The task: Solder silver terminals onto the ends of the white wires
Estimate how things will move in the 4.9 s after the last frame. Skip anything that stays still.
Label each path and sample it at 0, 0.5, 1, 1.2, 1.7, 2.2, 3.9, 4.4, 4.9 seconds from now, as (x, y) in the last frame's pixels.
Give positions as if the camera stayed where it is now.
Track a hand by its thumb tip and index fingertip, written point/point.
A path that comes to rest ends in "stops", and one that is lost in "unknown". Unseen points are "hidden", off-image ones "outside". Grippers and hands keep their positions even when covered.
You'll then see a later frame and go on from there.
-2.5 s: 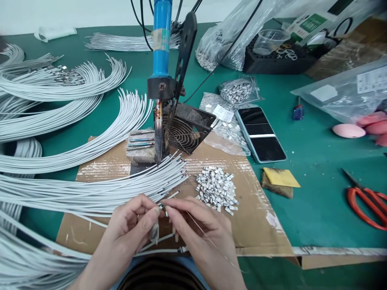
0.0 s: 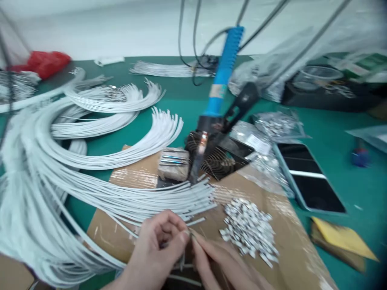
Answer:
white wire: (172, 238) (168, 229) (157, 262) (156, 270) (155, 277) (155, 275) hidden hidden (167, 253)
small silver terminal: (190, 232) (216, 241) stops
left hand: (197, 230)/(185, 238) (188, 229)/(183, 229) (184, 263)/(180, 266) (180, 269)/(178, 273) (185, 275)/(179, 283) (184, 273)/(179, 285) unknown
right hand: (196, 244)/(188, 238) (295, 253)/(276, 242) unknown

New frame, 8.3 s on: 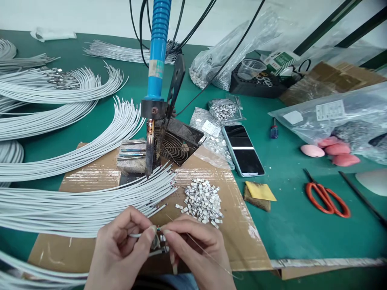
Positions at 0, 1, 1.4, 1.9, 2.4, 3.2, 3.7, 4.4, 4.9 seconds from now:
white wire: (137, 235) (140, 237) (141, 237) (141, 236) (139, 221) (130, 201) (130, 195) stops
thin solder wire: (203, 250) (206, 245) (208, 244) (207, 242) (192, 238) (187, 221) (182, 213) (182, 210) (184, 209)
small silver terminal: (161, 232) (164, 232) (164, 233) (164, 233) (163, 214) (153, 191) (151, 185) (152, 184) (152, 182)
left hand: (162, 228)/(151, 238) (164, 232)/(156, 245) (164, 232)/(156, 244) (164, 232)/(157, 243) (157, 215)/(153, 224) (146, 193)/(143, 202) (145, 187)/(143, 196) stops
right hand: (162, 231)/(160, 234) (166, 225)/(163, 230) (165, 227)/(164, 230) (164, 227)/(164, 231) (188, 206)/(174, 192) (169, 198)/(171, 210) (166, 193)/(168, 207) (164, 191)/(169, 206) (163, 189)/(169, 204)

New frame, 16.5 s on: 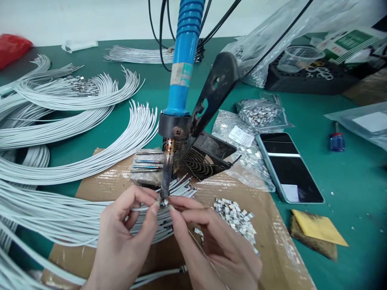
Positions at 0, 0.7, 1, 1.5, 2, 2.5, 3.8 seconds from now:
white wire: (140, 209) (140, 210) (142, 225) (144, 283) outside outside outside
thin solder wire: (202, 251) (202, 254) (226, 258) outside outside outside outside
small silver terminal: (165, 202) (165, 202) (167, 214) (171, 255) (170, 262) (170, 263) outside
left hand: (157, 202)/(156, 213) (157, 202)/(156, 214) (159, 218)/(160, 228) (159, 271)/(161, 275) (155, 283)/(156, 288) (157, 286)/outside (137, 277)/(138, 248)
right hand: (175, 209)/(175, 224) (176, 209)/(176, 227) (199, 211)/(198, 219) (183, 249)/(186, 281) (182, 263)/outside (180, 259)/outside outside/(256, 273)

